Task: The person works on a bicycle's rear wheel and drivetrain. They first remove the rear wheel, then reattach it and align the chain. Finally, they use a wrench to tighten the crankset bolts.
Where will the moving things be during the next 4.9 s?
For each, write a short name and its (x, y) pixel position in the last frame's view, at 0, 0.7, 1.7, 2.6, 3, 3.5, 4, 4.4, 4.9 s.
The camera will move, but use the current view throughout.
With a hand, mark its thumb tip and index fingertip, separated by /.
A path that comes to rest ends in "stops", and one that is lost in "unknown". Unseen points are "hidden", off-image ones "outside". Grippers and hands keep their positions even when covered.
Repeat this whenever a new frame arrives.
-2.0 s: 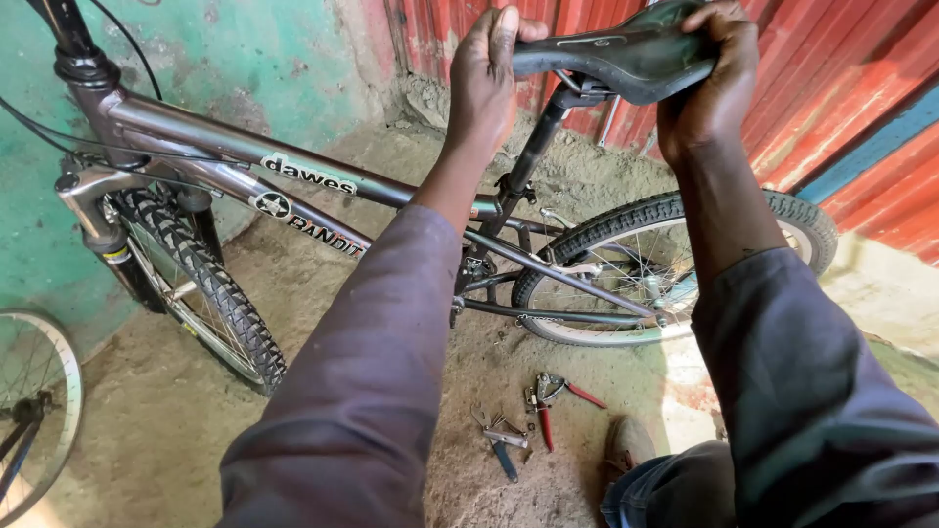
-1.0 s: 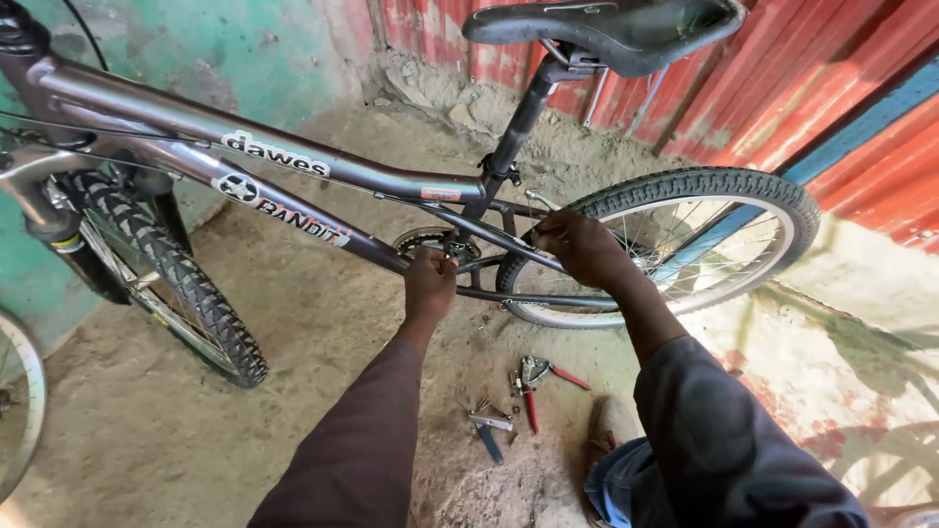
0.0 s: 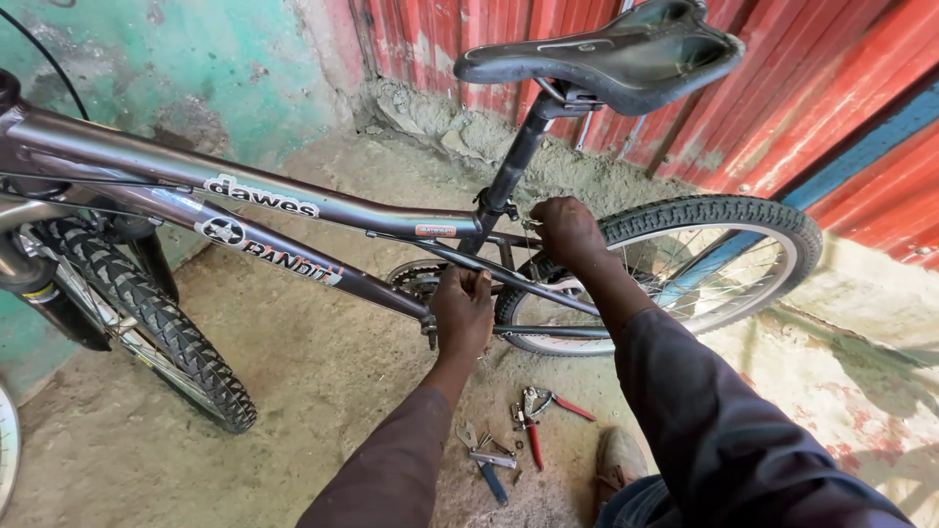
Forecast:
left hand: (479, 275)/(477, 283) (483, 280)/(478, 286) (484, 277)/(481, 284) (484, 275)/(482, 284) (482, 274)/(480, 282) (488, 280)/(485, 289) (494, 283)/(496, 292) (534, 301)/(511, 297) (498, 303)/(482, 290)
right hand: (539, 235)/(535, 226) (537, 229)/(531, 225) (537, 214)/(537, 211) (530, 218)/(537, 210) (538, 220)/(533, 216) (533, 230)/(549, 226) (562, 237)/(550, 230) (611, 260)/(618, 263) (526, 301)/(541, 272)

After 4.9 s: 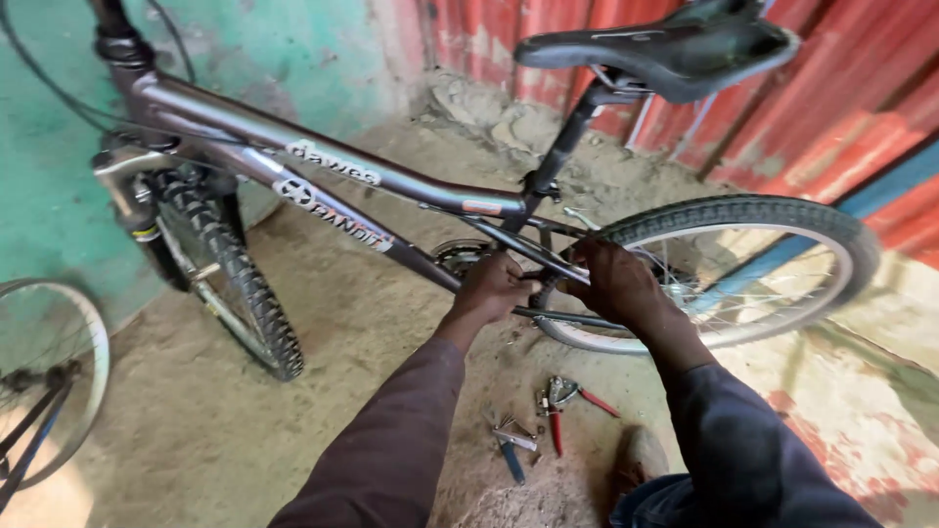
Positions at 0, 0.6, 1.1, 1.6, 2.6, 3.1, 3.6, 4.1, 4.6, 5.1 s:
left hand: (533, 283)/(519, 271) (486, 265)/(476, 259) (500, 274)/(486, 272) (500, 292)/(487, 286) (486, 295)/(474, 283) (470, 278)/(462, 266) (464, 308)/(459, 326) (468, 321)/(460, 332) (469, 325)/(461, 332) (561, 242)/(551, 244)
right hand: (560, 282)/(577, 255) (547, 304)/(559, 262) (596, 456)/(580, 392) outside (536, 282)/(550, 260) (544, 281)/(548, 259) (537, 281)/(548, 259) (539, 288)/(548, 258) (539, 289)/(548, 259) (600, 232)/(601, 226)

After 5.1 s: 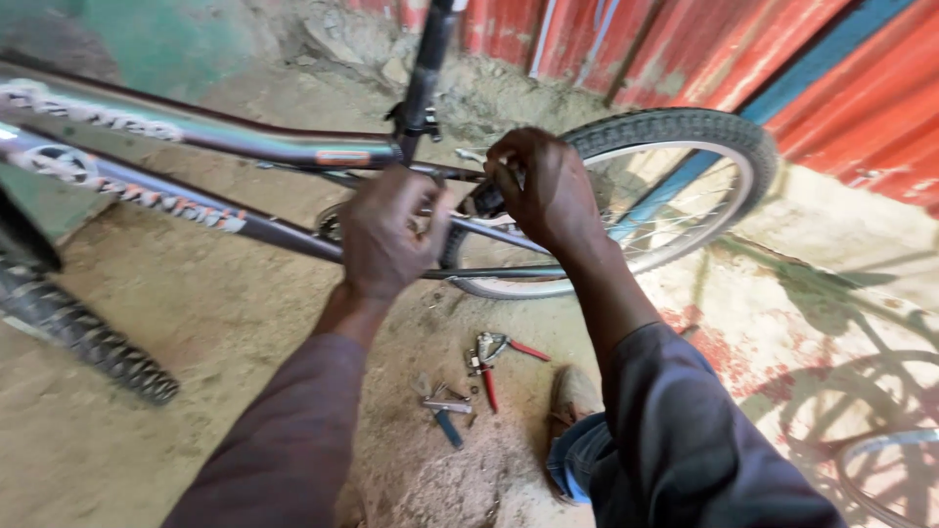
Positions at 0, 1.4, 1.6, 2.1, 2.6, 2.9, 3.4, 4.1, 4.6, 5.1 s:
grey Dawes Bandit bicycle: (346, 155) (337, 164) (337, 161) (329, 160) (322, 157) (325, 158) (339, 159) (342, 161) (347, 158) (351, 153)
rear bicycle wheel with knobby tyre: (624, 202) (624, 202) (624, 202) (599, 213) (596, 204) (597, 206) (590, 208) stops
left hand: (439, 190)/(428, 193) (433, 85)/(414, 107) (433, 83)/(418, 99) (426, 90)/(408, 98) (427, 88)/(410, 96) (439, 90)/(411, 91) (569, 153)/(546, 135) (564, 137)/(539, 138) (618, 159)/(604, 109) (620, 155)/(610, 121)
right hand: (488, 171)/(489, 163) (549, 100)/(556, 104) (541, 17)/outside (558, 110)/(604, 115) (598, 111)/(609, 122) (606, 99)/(615, 131) (597, 98)/(611, 132) (636, 114)/(655, 124) (634, 160)/(656, 104) (655, 162)/(652, 158)

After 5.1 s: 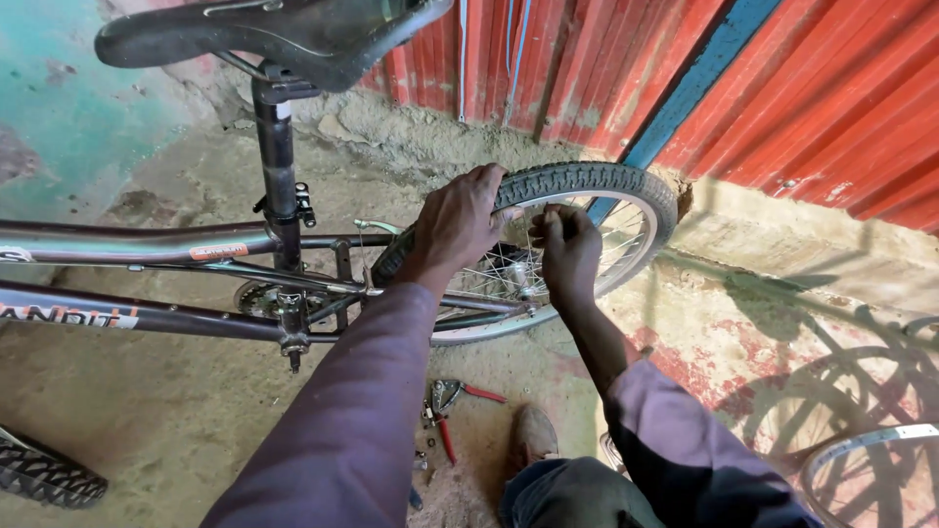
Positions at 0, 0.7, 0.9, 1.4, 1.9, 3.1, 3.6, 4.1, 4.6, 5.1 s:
left hand: (513, 214)/(500, 180) (516, 212)/(503, 178) (515, 212)/(501, 179) (508, 212)/(501, 176) (508, 212)/(498, 182) (453, 236)/(437, 210) (451, 222)/(434, 208) (461, 237)/(436, 215) (472, 227)/(439, 205) (467, 232)/(434, 206)
right hand: (550, 215)/(549, 211) (535, 207)/(528, 207) (533, 208)/(528, 209) (548, 168)/(549, 168) (513, 151)/(533, 187) (496, 212)/(521, 180) (492, 208)/(521, 183) (503, 215)/(520, 179) (496, 213)/(519, 178) (493, 215)/(523, 181)

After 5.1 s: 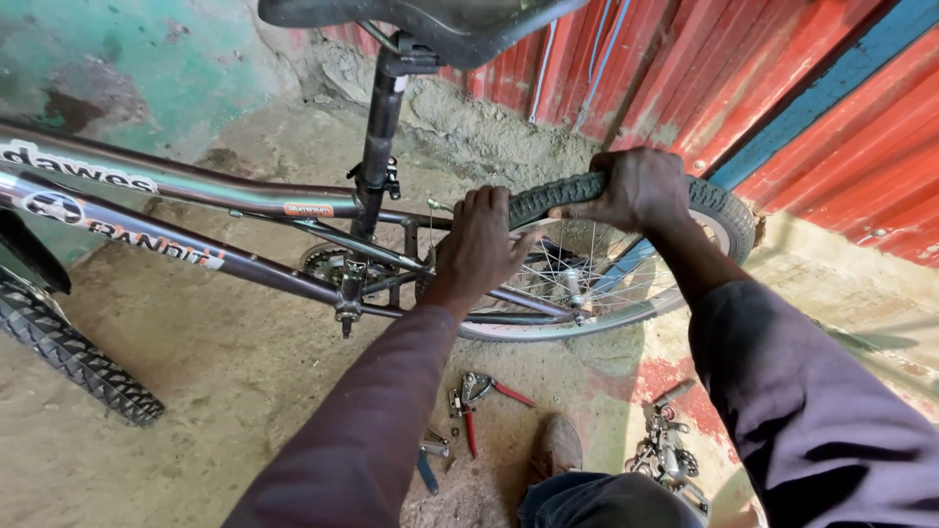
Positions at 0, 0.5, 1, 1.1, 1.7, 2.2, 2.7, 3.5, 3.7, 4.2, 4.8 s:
left hand: (535, 232)/(506, 202) (484, 233)/(467, 194) (476, 228)/(462, 211) (471, 235)/(465, 222) (478, 281)/(468, 229) stops
right hand: (564, 220)/(598, 190) (569, 185)/(600, 189) (588, 176)/(603, 192) (581, 188)/(603, 192) (577, 236)/(573, 192) (561, 227)/(570, 196) (542, 182)/(582, 208) (562, 227)/(571, 199) (561, 224)/(568, 196) (565, 220)/(573, 197) (553, 229)/(579, 202)

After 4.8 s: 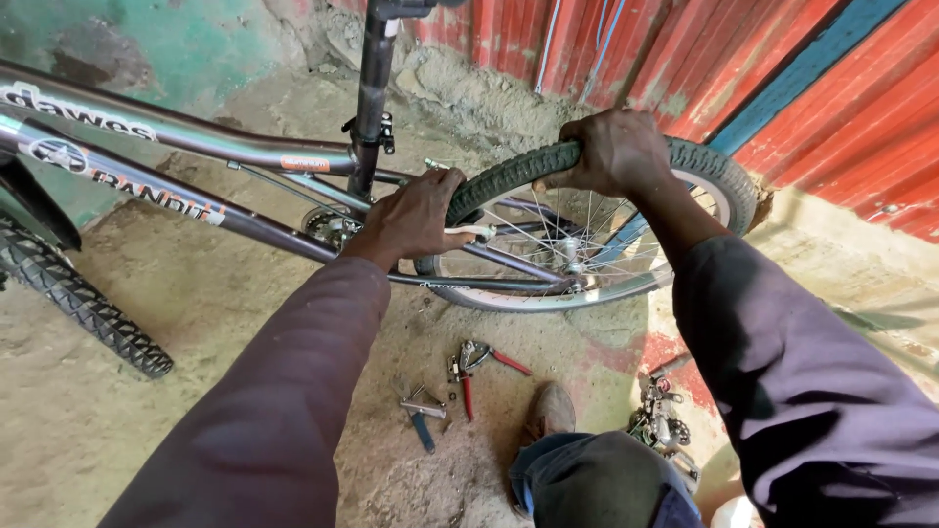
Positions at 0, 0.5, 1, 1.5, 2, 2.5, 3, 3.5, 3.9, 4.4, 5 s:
grey Dawes Bandit bicycle: (305, 164) (304, 149) (287, 160) stops
rear bicycle wheel with knobby tyre: (584, 229) (569, 218) (555, 222) stops
left hand: (471, 237)/(460, 182) (474, 236)/(463, 174) (411, 268)/(395, 214) (270, 243)/(281, 244) (339, 333)/(338, 310) (245, 228)/(236, 238) (222, 204)/(203, 221) (221, 206)/(204, 231) (222, 205)/(212, 226) (206, 206)/(194, 222) (245, 184)/(248, 206)
right hand: (547, 184)/(574, 158) (527, 184)/(571, 140) (514, 168)/(570, 116) (442, 252)/(490, 206) (409, 282)/(473, 220) (411, 281)/(473, 220) (411, 278)/(471, 218) (410, 278)/(472, 218) (409, 280)/(473, 219) (405, 219)/(435, 212) (343, 254)/(359, 228)

